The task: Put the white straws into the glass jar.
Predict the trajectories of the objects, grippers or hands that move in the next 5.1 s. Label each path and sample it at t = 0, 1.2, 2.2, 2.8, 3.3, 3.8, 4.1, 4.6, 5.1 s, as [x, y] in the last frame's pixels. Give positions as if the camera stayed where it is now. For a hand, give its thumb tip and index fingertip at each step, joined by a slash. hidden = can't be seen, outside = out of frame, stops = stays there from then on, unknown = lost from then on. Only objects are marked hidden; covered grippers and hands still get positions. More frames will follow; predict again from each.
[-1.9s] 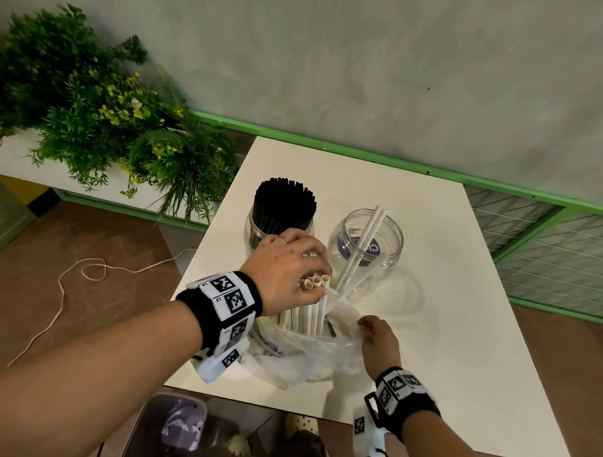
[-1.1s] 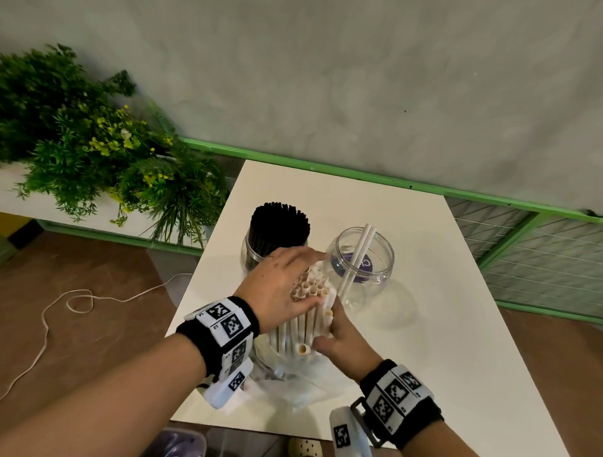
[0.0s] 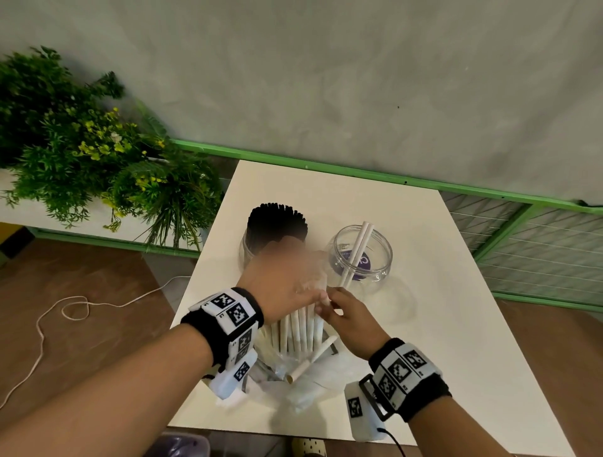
handful of white straws: hidden hidden hidden hidden [324, 310] [331, 312] [329, 317] [319, 320] [334, 318]
left hand: [325, 290]/[323, 252] [326, 291]/[322, 278] [324, 292]/[321, 281] [316, 296]/[317, 265] [309, 292]/[309, 278] [313, 293]/[311, 280] [310, 290]/[314, 278] [308, 289]/[312, 268] [308, 288]/[312, 272]
right hand: [316, 306]/[315, 307] [318, 304]/[326, 298] [302, 320]/[323, 274] [300, 318]/[306, 292] [311, 306]/[308, 292] [325, 291]/[348, 251] [332, 285]/[329, 263] [313, 290]/[318, 259] [344, 287]/[345, 266]

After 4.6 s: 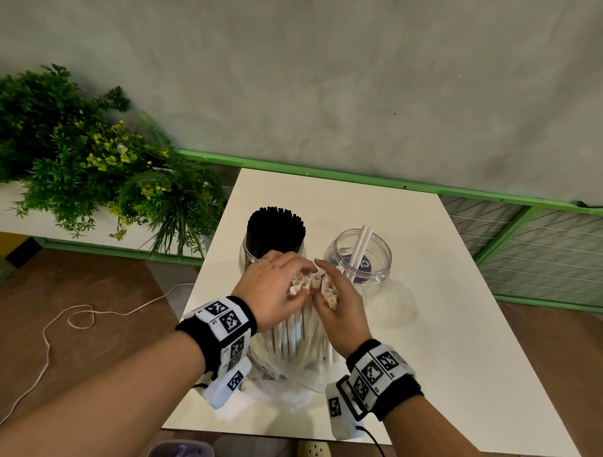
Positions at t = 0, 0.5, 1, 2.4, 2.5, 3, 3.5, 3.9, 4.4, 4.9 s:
handful of white straws: [320, 320] [335, 319] [328, 319] [374, 249] [372, 256] [376, 243] [368, 257] [368, 258] [363, 264] [358, 264]
right hand: [314, 292]/[318, 261] [344, 288]/[344, 268] [333, 289]/[342, 257] [387, 219]/[385, 203] [379, 230]/[377, 213] [383, 213]/[381, 199] [375, 226]/[376, 210] [378, 233]/[376, 212] [360, 226]/[359, 213] [347, 239]/[351, 226]

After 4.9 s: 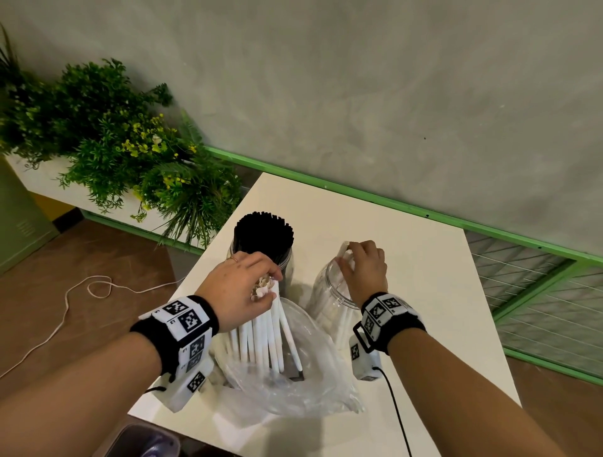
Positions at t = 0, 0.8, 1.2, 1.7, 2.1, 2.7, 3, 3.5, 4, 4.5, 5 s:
handful of white straws: [339, 286] [355, 277] [355, 281] [357, 290] [356, 282] [356, 282] [356, 282] [356, 282] [356, 282] [356, 282] hidden
handful of white straws: hidden hidden hidden hidden hidden [283, 330] [283, 331] [292, 323] [301, 319] [299, 330] [313, 316]
left hand: [273, 294]/[278, 282] [272, 294]/[277, 282] [272, 294]/[277, 282] [272, 294]/[276, 281] [272, 295]/[278, 279] [269, 302]/[280, 267] [266, 300]/[278, 274] [278, 300]/[282, 284] stops
right hand: [339, 259]/[346, 245] [368, 248]/[372, 232] [371, 244]/[363, 236] [373, 256]/[362, 239] [313, 285]/[307, 258] [273, 317]/[274, 289] [272, 310]/[282, 291] [278, 299]/[297, 263] [312, 285]/[316, 260] [308, 302]/[300, 273] [332, 276]/[328, 258]

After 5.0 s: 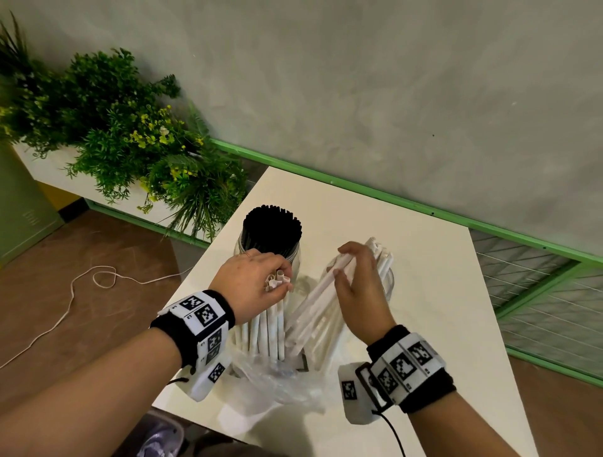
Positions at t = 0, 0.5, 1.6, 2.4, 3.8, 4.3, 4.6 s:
handful of white straws: [320, 309] [411, 221] [367, 251] [351, 280] [351, 275] [351, 275] [346, 277]
right hand: [340, 270]/[336, 252] [456, 205]/[484, 188] [394, 218]/[398, 192] [365, 254]/[367, 236] [373, 239]/[376, 222] [364, 251]/[375, 218] [346, 246]/[352, 231]

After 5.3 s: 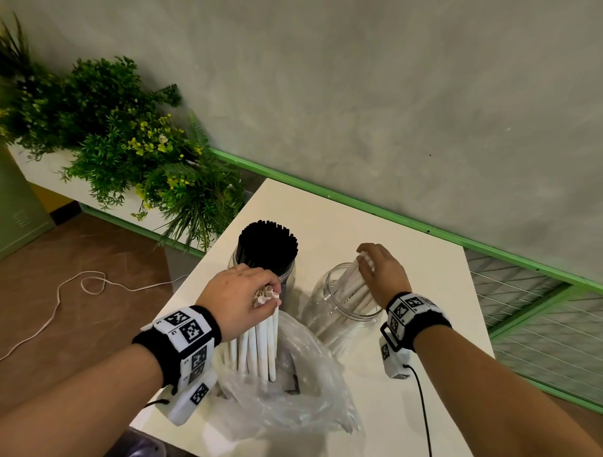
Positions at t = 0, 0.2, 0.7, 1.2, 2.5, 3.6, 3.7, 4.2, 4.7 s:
large bundle of white straws: [254, 339] [254, 342] [254, 341] [257, 343] [245, 353] [249, 348] [250, 347] [251, 347] [256, 345]
handful of white straws: hidden hidden hidden hidden [276, 343] [325, 313] [345, 295] [417, 258] [371, 285]
left hand: [277, 301]/[276, 296] [277, 302]/[277, 296] [279, 302]/[277, 297] [284, 315]/[281, 295] [261, 318]/[264, 301] [262, 311]/[263, 303] [263, 312]/[264, 303] [264, 312]/[266, 303] [270, 308]/[271, 301]
right hand: [361, 259]/[357, 252] [349, 262]/[345, 260] [353, 264]/[350, 257] [284, 332]/[289, 285] [254, 331]/[270, 313] [352, 273]/[360, 248] [382, 253]/[399, 229] [464, 238]/[503, 223] [403, 259]/[422, 236]

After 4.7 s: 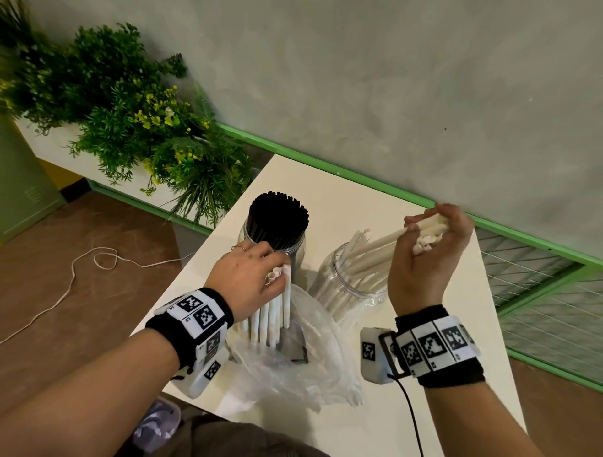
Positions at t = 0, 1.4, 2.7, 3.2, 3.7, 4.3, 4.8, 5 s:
handful of white straws: [386, 251] [359, 280] [349, 268] [351, 271] [346, 273] [351, 270] [347, 269] [352, 266]
right hand: [419, 226]/[442, 198] [395, 262]/[384, 245] [353, 235]/[351, 223] [368, 241]/[360, 224] [348, 247]/[366, 212] [362, 237]/[364, 232] [344, 244]/[355, 233] [359, 233]/[364, 225]

